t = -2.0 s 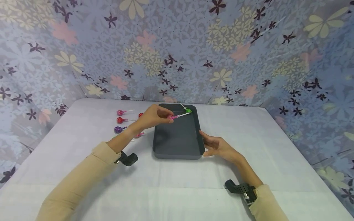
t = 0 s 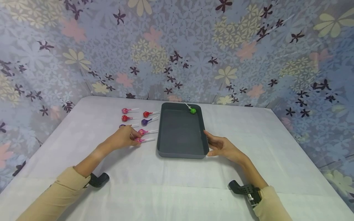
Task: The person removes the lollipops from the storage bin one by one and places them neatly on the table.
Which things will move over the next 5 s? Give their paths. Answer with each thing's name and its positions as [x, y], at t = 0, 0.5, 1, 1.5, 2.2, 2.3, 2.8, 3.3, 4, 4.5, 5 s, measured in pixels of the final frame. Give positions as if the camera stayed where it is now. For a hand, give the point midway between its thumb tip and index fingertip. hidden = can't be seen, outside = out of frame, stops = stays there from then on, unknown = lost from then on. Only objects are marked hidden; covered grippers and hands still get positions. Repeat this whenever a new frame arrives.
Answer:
green lollipop: [193, 111] [193, 111] [193, 111] [193, 111] [193, 111] [193, 111] [193, 111] [193, 110] [189, 115] [189, 117] [186, 115]
left hand: [146, 141] [145, 140] [146, 138] [160, 129] [193, 116] [195, 113] [196, 112] [197, 111] [196, 117] [193, 117] [191, 115]

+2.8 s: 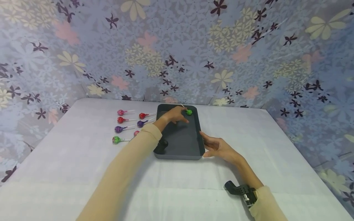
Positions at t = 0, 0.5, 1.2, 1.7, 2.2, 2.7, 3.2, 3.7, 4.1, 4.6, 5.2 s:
green lollipop: [189, 112] [189, 112] [186, 118] [185, 120] [183, 118] [182, 118] [181, 117] [170, 124] [158, 131] [139, 141] [113, 149]
left hand: [192, 115] [194, 114] [192, 120] [190, 120] [187, 118] [186, 118] [185, 119] [175, 125] [163, 133] [144, 141] [118, 150]

